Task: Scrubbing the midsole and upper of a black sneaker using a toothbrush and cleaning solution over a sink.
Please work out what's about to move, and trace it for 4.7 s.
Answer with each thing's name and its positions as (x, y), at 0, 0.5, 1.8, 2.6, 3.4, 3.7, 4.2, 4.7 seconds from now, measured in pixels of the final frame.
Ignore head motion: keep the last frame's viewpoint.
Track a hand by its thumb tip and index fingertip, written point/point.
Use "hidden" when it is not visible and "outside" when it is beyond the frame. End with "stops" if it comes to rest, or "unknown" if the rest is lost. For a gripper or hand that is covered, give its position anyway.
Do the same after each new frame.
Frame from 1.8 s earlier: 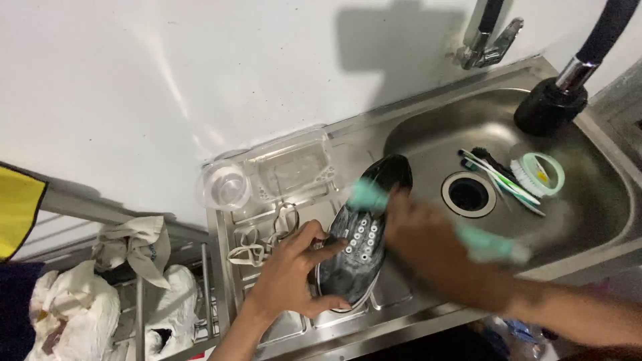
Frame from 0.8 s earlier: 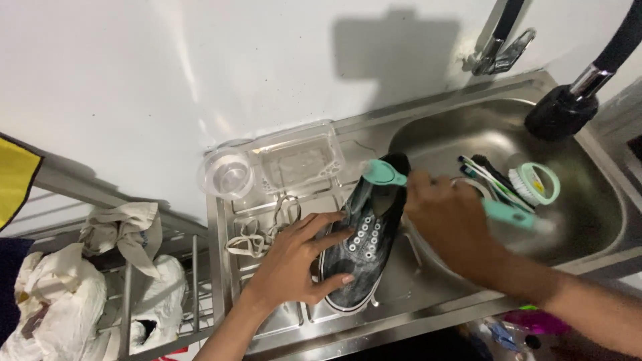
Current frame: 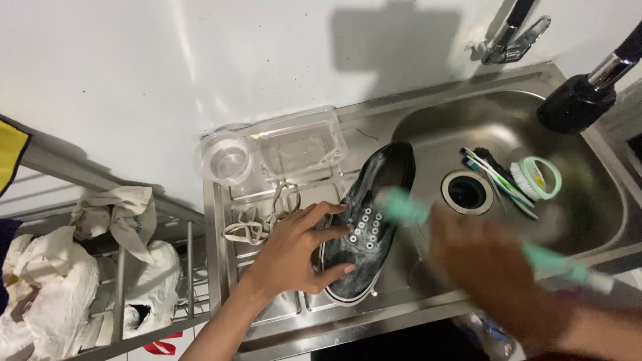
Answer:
black canvas sneaker: (369, 223) (375, 220) (383, 219) (366, 198) (355, 210) (356, 211) (348, 211) (345, 212)
mint green long-handled brush: (492, 242) (471, 240) (450, 169) (428, 178) (431, 174) (424, 172) (436, 155) (456, 136)
left hand: (354, 269)/(350, 232) (340, 259)/(363, 216) (387, 254)/(384, 227) (361, 230)/(391, 181) (359, 201)/(382, 189) (372, 219)/(402, 157) (362, 219)/(386, 165) (366, 223)/(383, 167)
right hand: (448, 218)/(451, 234) (440, 233)/(442, 224) (425, 194)/(447, 173) (411, 191)/(424, 177) (412, 184)/(436, 178) (408, 182)/(410, 172) (413, 169)/(432, 160) (435, 146)/(437, 142)

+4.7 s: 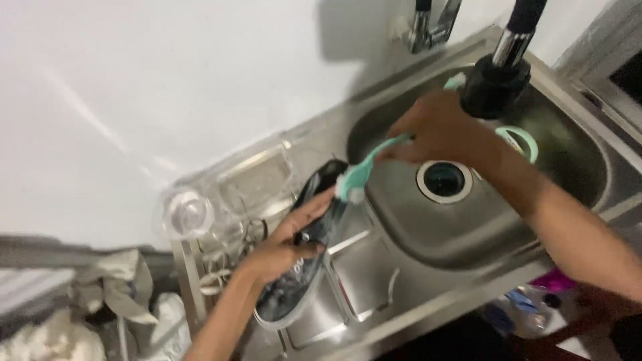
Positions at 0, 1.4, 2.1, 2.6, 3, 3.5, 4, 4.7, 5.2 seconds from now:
black canvas sneaker: (305, 246) (287, 252) (298, 245) (297, 249) (296, 251) (297, 252) (295, 251) (295, 248) (305, 241)
mint green long-handled brush: (401, 138) (362, 202) (376, 183) (376, 183) (399, 153) (392, 155) (397, 145) (391, 150) (392, 158)
left hand: (329, 251)/(334, 188) (266, 255)/(322, 185) (271, 185)/(333, 182) (264, 189)/(333, 183) (259, 269)/(335, 188) (259, 197)/(332, 182) (259, 202)/(329, 181) (271, 196)/(329, 178) (332, 237)/(342, 184)
right hand: (381, 155)/(387, 148) (343, 222)/(358, 202) (349, 208)/(373, 186) (353, 207)/(377, 184) (374, 175)/(403, 158) (369, 174)/(401, 159) (381, 161)/(396, 150) (375, 166)/(399, 153) (368, 183)/(394, 163)

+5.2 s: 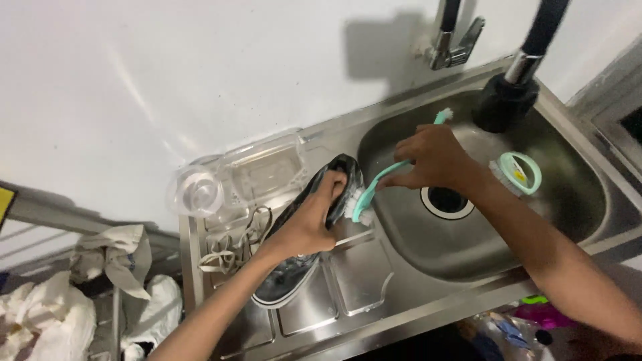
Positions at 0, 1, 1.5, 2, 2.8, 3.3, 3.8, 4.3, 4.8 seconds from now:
black canvas sneaker: (309, 231) (316, 236) (302, 237) stops
mint green long-handled brush: (401, 164) (414, 170) (416, 156) (425, 158) (424, 157) (422, 149) (424, 145) (412, 161) (408, 158)
left hand: (335, 230)/(351, 181) (343, 245)/(363, 195) (338, 244)/(358, 192) (338, 241)/(358, 191) (335, 240)/(359, 188) (337, 240)/(363, 187) (336, 238)/(359, 187) (331, 244)/(360, 191) (337, 238)/(358, 188)
right hand: (375, 186)/(403, 170) (390, 193)/(417, 172) (393, 181)/(426, 162) (402, 176)/(433, 166) (403, 180)/(432, 161) (397, 169)/(436, 152) (400, 162)/(429, 150) (398, 179)/(414, 166) (386, 173)/(420, 165)

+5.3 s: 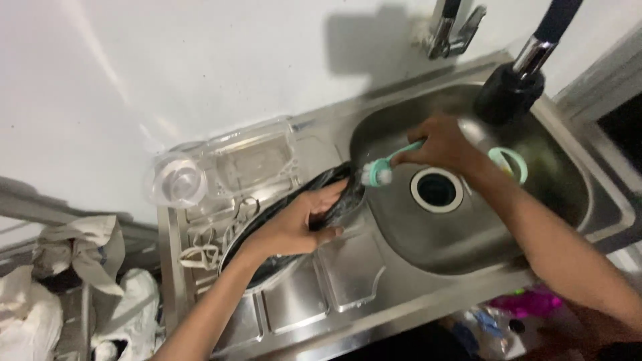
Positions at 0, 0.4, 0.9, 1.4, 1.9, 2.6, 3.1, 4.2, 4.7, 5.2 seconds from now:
mint green long-handled brush: (413, 148) (404, 155) (417, 143) (414, 137) (413, 139) (395, 167) (399, 158) (398, 154) (399, 167) (391, 163)
left hand: (336, 228)/(350, 176) (346, 236)/(355, 176) (334, 233)/(363, 178) (326, 233)/(348, 177) (328, 232)/(353, 174) (326, 230)/(350, 175) (327, 228)/(349, 175) (325, 227)/(356, 175) (318, 245)/(333, 201) (322, 247)/(333, 185)
right hand: (391, 159)/(424, 153) (382, 173)/(417, 158) (384, 167)/(428, 147) (386, 157)/(426, 140) (389, 163)/(415, 135) (370, 192)/(402, 170) (375, 182)/(400, 162) (372, 176)/(414, 162) (366, 189)/(408, 172) (366, 181)/(395, 163)

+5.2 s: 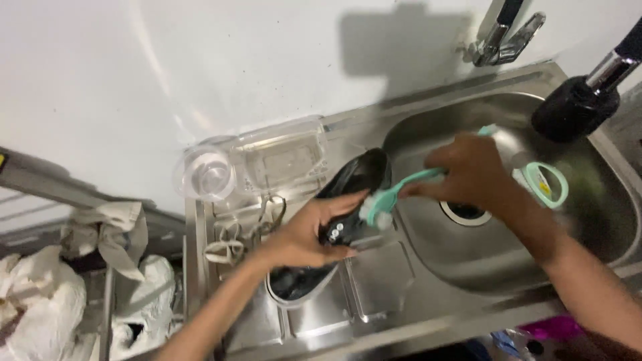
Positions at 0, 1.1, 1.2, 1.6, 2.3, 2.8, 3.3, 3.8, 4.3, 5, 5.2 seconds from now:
mint green long-handled brush: (429, 174) (414, 201) (400, 207) (422, 187) (402, 214) (432, 176) (421, 183) (432, 183) (435, 183) (419, 200) (437, 185)
left hand: (354, 256)/(370, 193) (339, 237)/(361, 180) (341, 238)/(360, 180) (335, 260)/(366, 183) (312, 191)/(368, 180) (339, 219)/(361, 176) (345, 262)/(357, 214) (359, 235)/(362, 207) (343, 243)/(359, 211) (327, 245)/(355, 214) (338, 228)/(360, 207)
right hand: (401, 191)/(433, 174) (383, 221)/(412, 204) (367, 232)/(398, 210) (389, 215)/(417, 185) (367, 236)/(394, 213) (391, 208)/(433, 188) (390, 221)/(421, 186) (392, 217)/(443, 193) (391, 211)/(427, 188) (378, 220)/(413, 206) (408, 203)/(431, 193)

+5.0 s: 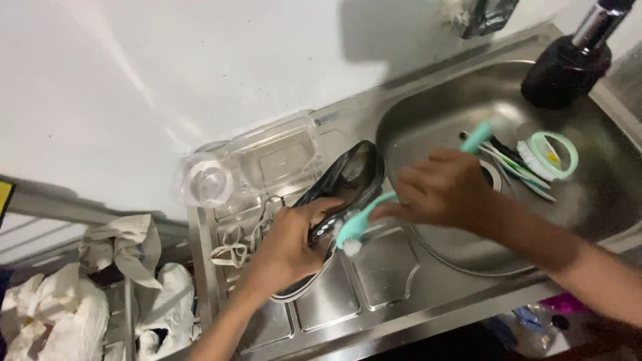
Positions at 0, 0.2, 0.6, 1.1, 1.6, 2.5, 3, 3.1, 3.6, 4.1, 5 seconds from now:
black canvas sneaker: (325, 221) (330, 228) (331, 214) (334, 217) (335, 212) (334, 219) stops
mint green long-handled brush: (413, 189) (431, 171) (404, 197) (395, 206) (406, 207) (420, 200) (421, 197) (415, 203) (437, 168) (402, 187) (415, 150)
left hand: (325, 242)/(349, 209) (333, 224)/(354, 200) (325, 197)/(354, 181) (315, 183)/(359, 180) (315, 185)/(355, 177) (307, 183)/(349, 174) (310, 182)/(349, 175) (311, 182)/(349, 175) (330, 199)/(351, 176) (323, 187)/(349, 178) (328, 195)/(353, 178)
right hand: (374, 212)/(409, 195) (403, 192)/(426, 180) (371, 226)/(396, 200) (361, 234)/(389, 207) (376, 229)/(398, 211) (383, 225)/(408, 206) (386, 221)/(418, 205) (384, 227)/(409, 215) (394, 193)/(427, 176) (370, 213)/(375, 196) (379, 170)/(395, 162)

